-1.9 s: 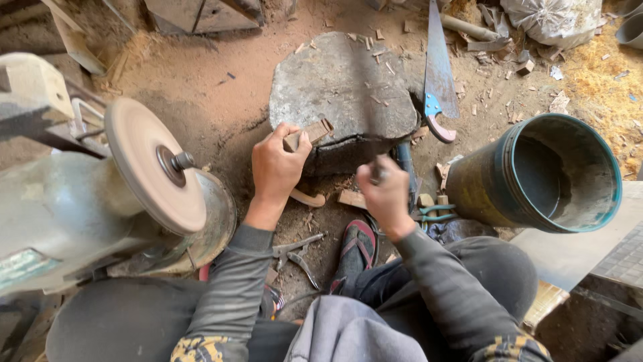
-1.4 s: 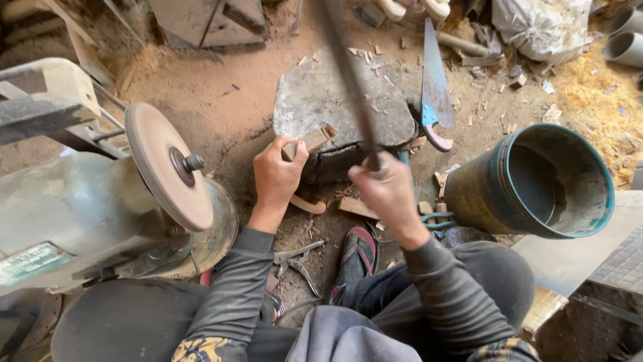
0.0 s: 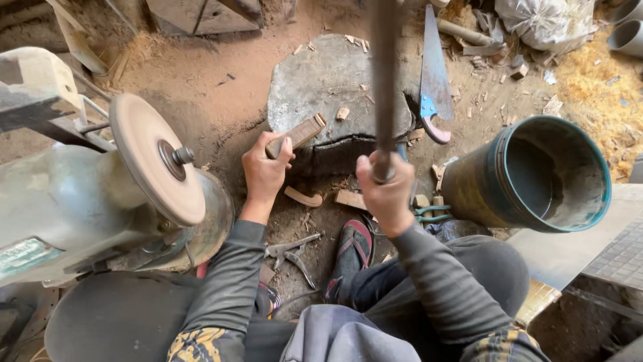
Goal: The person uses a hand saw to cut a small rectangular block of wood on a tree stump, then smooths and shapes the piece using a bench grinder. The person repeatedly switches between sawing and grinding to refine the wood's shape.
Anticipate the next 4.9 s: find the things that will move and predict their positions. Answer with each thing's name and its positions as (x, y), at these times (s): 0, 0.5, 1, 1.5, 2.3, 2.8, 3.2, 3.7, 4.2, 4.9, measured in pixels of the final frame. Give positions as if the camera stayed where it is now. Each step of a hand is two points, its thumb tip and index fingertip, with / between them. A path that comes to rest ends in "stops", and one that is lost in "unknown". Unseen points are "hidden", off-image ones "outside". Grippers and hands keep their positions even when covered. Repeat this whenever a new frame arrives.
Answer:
long machete: (385, 85) (340, 76) (326, 79) (318, 93) (337, 106) (338, 108) (337, 108) (335, 105) (336, 106) (341, 101)
small rectangular wood block: (298, 135) (301, 124) (301, 120) (298, 131) (299, 135) (313, 145) (320, 144) (315, 144) (315, 124) (318, 130)
left hand: (288, 141)/(287, 137) (293, 134)/(290, 130) (290, 130)/(287, 123) (288, 140)/(287, 139) (295, 144)/(286, 151) (307, 154)/(296, 139) (304, 150)/(307, 132) (318, 155)/(309, 143) (326, 144)/(308, 117) (319, 136)/(296, 117)
right hand: (360, 165)/(368, 175) (361, 171)/(368, 180) (354, 173)/(356, 171) (352, 185)/(356, 185) (355, 175)/(363, 179) (352, 177)/(362, 181) (351, 177)/(361, 181) (350, 176)/(358, 179) (351, 177)/(359, 179) (354, 174)/(362, 171)

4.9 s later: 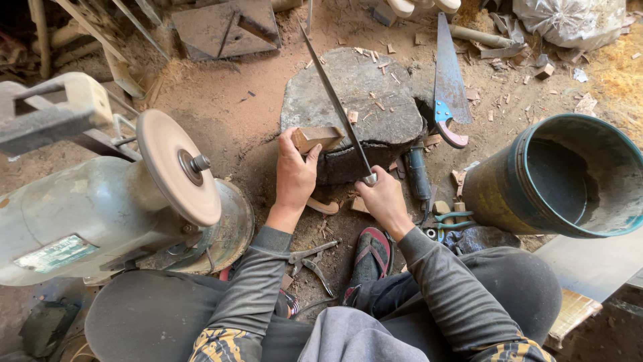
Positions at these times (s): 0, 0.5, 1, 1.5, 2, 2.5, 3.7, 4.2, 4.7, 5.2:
long machete: (340, 111) (324, 125) (466, 88) (318, 130) (326, 95) (314, 121) (363, 83) (373, 84) (376, 77) (324, 120)
small rectangular wood block: (318, 139) (322, 137) (317, 139) (311, 152) (314, 145) (306, 146) (316, 123) (311, 85) (315, 127) (308, 128)
left hand: (319, 144)/(296, 128) (319, 147)/(302, 133) (315, 150)/(298, 148) (315, 154)/(298, 146) (314, 154)/(294, 147) (314, 154)/(291, 141) (307, 159)/(312, 134) (324, 93)/(302, 63) (314, 138)/(298, 124) (305, 142)/(291, 131)
right hand: (356, 179)/(363, 176) (358, 196)/(362, 192) (389, 171)/(390, 179) (350, 202)/(352, 199) (351, 192)/(364, 197) (346, 205)/(350, 207) (375, 182)/(381, 184) (380, 178)/(385, 176) (373, 181)/(382, 188) (340, 204)/(346, 205)

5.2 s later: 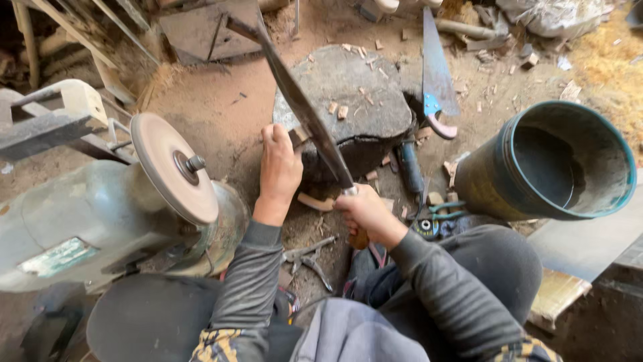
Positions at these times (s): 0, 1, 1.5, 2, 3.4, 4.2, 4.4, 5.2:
long machete: (313, 129) (306, 118) (312, 135) (320, 112) (302, 108) (314, 109) (290, 126) (301, 124)
small rectangular wood block: (298, 138) (302, 138) (303, 142) (303, 144) (300, 144) (307, 145) (305, 153) (301, 151)
left hand: (297, 151)/(282, 141) (297, 153)/(287, 136) (296, 153)/(286, 144) (304, 154)/(287, 141) (306, 149)/(289, 144) (309, 154)/(290, 147) stops
right hand: (335, 209)/(341, 210) (344, 201)/(346, 197) (344, 199)/(348, 193) (346, 195)/(357, 203) (340, 193)/(353, 198) (345, 193)/(355, 198) (339, 193)/(343, 189) (337, 206)/(340, 205)

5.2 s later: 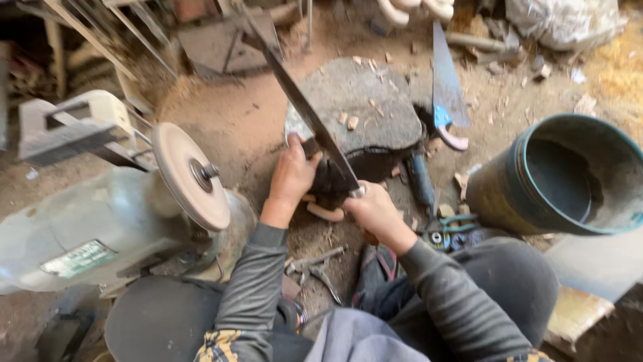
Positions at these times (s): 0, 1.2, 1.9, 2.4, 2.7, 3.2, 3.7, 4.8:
long machete: (311, 121) (330, 122) (321, 123) (328, 93) (313, 106) (306, 115) (311, 101) (309, 88)
small rectangular wood block: (310, 147) (324, 139) (325, 141) (321, 133) (322, 131) (322, 140) (323, 136) (328, 128)
left hand: (319, 151)/(301, 141) (328, 149)/(312, 137) (321, 137)/(309, 126) (325, 139)/(309, 134) (325, 139)/(307, 133) (322, 144)/(305, 136) (324, 144)/(308, 137) (326, 136)/(315, 129)
right hand: (345, 201)/(348, 200) (357, 204)/(362, 207) (355, 182)/(355, 178) (356, 174)/(363, 175) (354, 181)/(354, 175) (353, 185)/(352, 175) (356, 176)/(364, 177) (358, 175)/(365, 174)

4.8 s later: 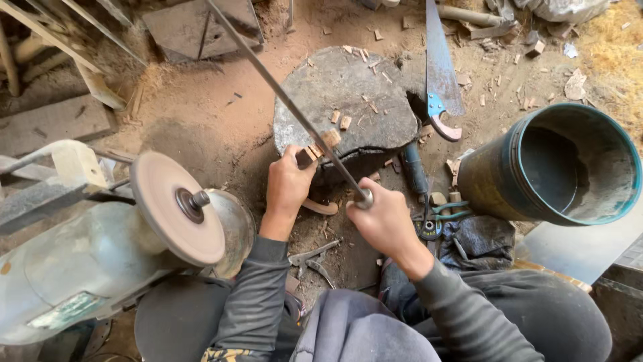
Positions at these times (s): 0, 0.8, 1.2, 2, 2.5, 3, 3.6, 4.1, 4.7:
long machete: (293, 109) (274, 118) (300, 135) (302, 145) (301, 126) (283, 116) (312, 131) (365, 93) (319, 110)
left hand: (315, 158)/(302, 150) (317, 168)/(304, 160) (314, 167)/(305, 162) (315, 169)/(308, 166) (313, 167)/(309, 168) (322, 171)/(312, 168) (317, 171)/(306, 158) (321, 131)/(299, 112) (317, 160)/(299, 154)
right hand: (353, 208)/(360, 205) (351, 209)/(359, 209) (351, 216)/(351, 212) (351, 213)/(352, 204) (354, 205)/(358, 202) (354, 219)/(365, 223) (356, 215)/(358, 204) (378, 197)/(381, 190) (361, 206)/(367, 203)

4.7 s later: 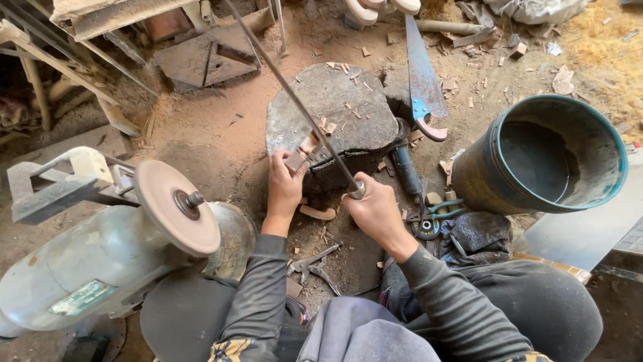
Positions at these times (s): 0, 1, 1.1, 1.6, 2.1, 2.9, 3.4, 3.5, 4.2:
long machete: (301, 108) (304, 156) (295, 123) (312, 102) (295, 143) (275, 130) (292, 139) (297, 146) (308, 136)
small rectangular wood block: (303, 151) (308, 160) (302, 132) (310, 152) (308, 143) (308, 145) (307, 143) (311, 151) (313, 148)
left hand: (307, 158)/(290, 154) (307, 165)/(276, 148) (305, 165)/(278, 148) stops
right hand: (347, 195)/(353, 192) (349, 186)/(352, 187) (350, 197)/(357, 201) (329, 192)/(341, 197) (334, 204)/(342, 208) (336, 203)/(338, 199) (336, 203)/(343, 204) (337, 208)/(345, 209) (343, 201)/(348, 200)

